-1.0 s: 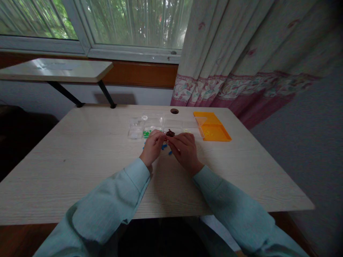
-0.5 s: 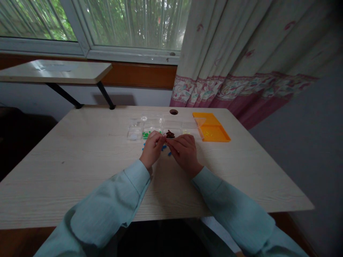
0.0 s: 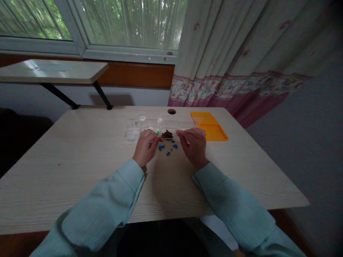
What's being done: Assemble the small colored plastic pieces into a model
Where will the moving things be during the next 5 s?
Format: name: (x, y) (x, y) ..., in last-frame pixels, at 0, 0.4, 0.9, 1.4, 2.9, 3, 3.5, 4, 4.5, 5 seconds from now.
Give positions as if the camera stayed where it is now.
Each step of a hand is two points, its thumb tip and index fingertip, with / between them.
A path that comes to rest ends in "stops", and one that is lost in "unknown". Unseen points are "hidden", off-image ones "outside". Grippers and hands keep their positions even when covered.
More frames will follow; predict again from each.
tiny yellow plastic piece: (177, 131) (213, 119) (207, 131) hidden hidden hidden hidden hidden hidden hidden
tiny blue plastic piece: hidden hidden hidden hidden hidden hidden (152, 143) (155, 145) (135, 131) (131, 133)
left hand: (160, 137)/(161, 142) (147, 138)/(148, 139) (144, 141)/(145, 142) (146, 143)/(145, 143) (151, 153)/(149, 153) (152, 151)/(150, 152) (154, 141)/(153, 148) (155, 144)/(156, 150) (136, 131)/(133, 134) (130, 133)/(130, 132)
right hand: (180, 135)/(177, 133) (216, 121)/(212, 121) (209, 129)/(209, 133) (209, 124)/(206, 126) (180, 136)/(179, 138) (178, 138)/(176, 139) (157, 150)/(155, 145) (160, 149)/(158, 147) (163, 146)/(161, 143) (168, 142)/(165, 140)

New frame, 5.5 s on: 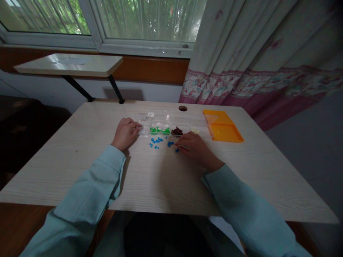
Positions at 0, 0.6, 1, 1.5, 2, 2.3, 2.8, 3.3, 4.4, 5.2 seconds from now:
tiny blue plastic piece: (177, 151) (177, 149) (175, 146) (170, 143) (168, 145) (165, 143) (142, 126) (140, 127) hidden hidden
left hand: (139, 128)/(141, 126) (140, 127)/(142, 127) (145, 128)/(147, 128) (164, 145)/(167, 143) (166, 146)/(166, 146) (164, 143)/(164, 143) (140, 126)/(140, 127) (139, 127)/(138, 128) (141, 127)/(143, 127) (155, 137)/(157, 137)
right hand: (179, 147)/(175, 146) (180, 149)/(179, 149) (178, 146)/(178, 146) (173, 145)/(173, 145) (171, 148)/(170, 147) (173, 145)/(171, 144) (181, 140)/(179, 138) (181, 140)/(179, 139) (176, 145)/(173, 141) (176, 145)/(173, 142)

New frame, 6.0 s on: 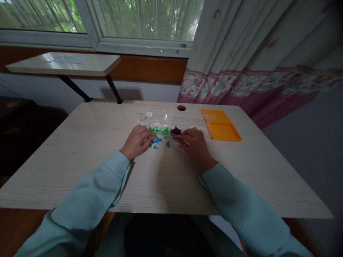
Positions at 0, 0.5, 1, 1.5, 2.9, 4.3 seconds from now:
tiny blue plastic piece: (175, 138) (166, 141) (166, 144) (151, 130) (142, 127) hidden
left hand: (154, 138)/(156, 138) (161, 141)/(165, 143) (165, 145)/(164, 146) (150, 129)/(149, 132) (140, 128)/(139, 127) (149, 131)/(149, 130)
right hand: (177, 139)/(176, 138) (172, 145)/(169, 143) (170, 147)/(169, 145) (171, 147)/(168, 141) (172, 147)/(171, 145) (172, 143)/(172, 142)

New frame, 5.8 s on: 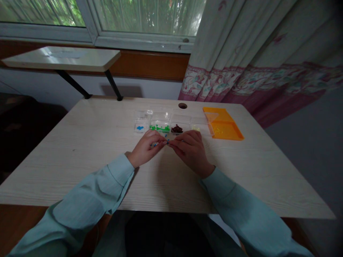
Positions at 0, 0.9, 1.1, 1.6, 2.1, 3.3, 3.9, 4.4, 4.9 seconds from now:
tiny blue plastic piece: (168, 143) (155, 130) (148, 125) (143, 124) hidden hidden hidden hidden hidden
tiny blue plastic piece: hidden hidden hidden hidden hidden (169, 141) (166, 142) (167, 142) (162, 135)
left hand: (166, 143)/(166, 144) (154, 130)/(154, 131) (147, 126)/(147, 127) (141, 124)/(140, 124) (140, 124)/(140, 124) (160, 138)/(161, 136) (166, 144)/(166, 145) (165, 143)/(167, 143) (160, 136)/(163, 136)
right hand: (171, 145)/(169, 144) (175, 141)/(171, 138) (175, 140)/(173, 137) (174, 143)/(172, 141) (171, 144)/(171, 144) (171, 141)/(171, 141) (170, 145)/(168, 144) (171, 145)/(167, 144) (173, 143)/(169, 140)

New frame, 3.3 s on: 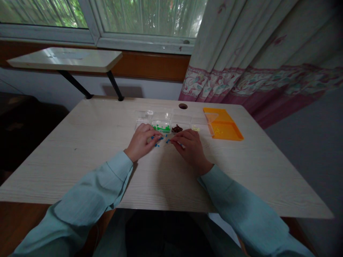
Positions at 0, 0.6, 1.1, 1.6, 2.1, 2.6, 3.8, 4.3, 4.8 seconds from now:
tiny blue plastic piece: (169, 141) (167, 141) (167, 141) (163, 134) (147, 124) (142, 125) hidden hidden hidden
left hand: (160, 137)/(161, 136) (166, 143)/(166, 144) (166, 143)/(167, 143) (160, 136)/(163, 135) (145, 124)/(146, 124) (142, 125)/(141, 125) (142, 124)/(142, 123) (155, 133)/(156, 132) (164, 141)/(166, 139)

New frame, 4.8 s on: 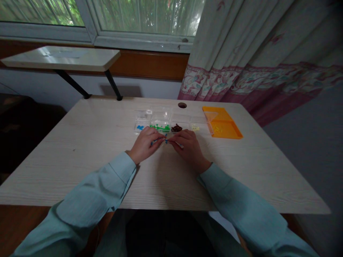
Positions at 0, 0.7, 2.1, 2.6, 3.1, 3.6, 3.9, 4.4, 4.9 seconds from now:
tiny blue plastic piece: (166, 139) (166, 141) (142, 122) (142, 122) (141, 122) (141, 123) hidden hidden hidden
left hand: (164, 141)/(166, 138) (165, 142)/(165, 142) (140, 122)/(141, 123) (139, 122)/(139, 122) (139, 122)/(138, 123) (139, 122)/(138, 123) (138, 121)/(138, 123) (146, 126)/(146, 126) (162, 140)/(164, 140)

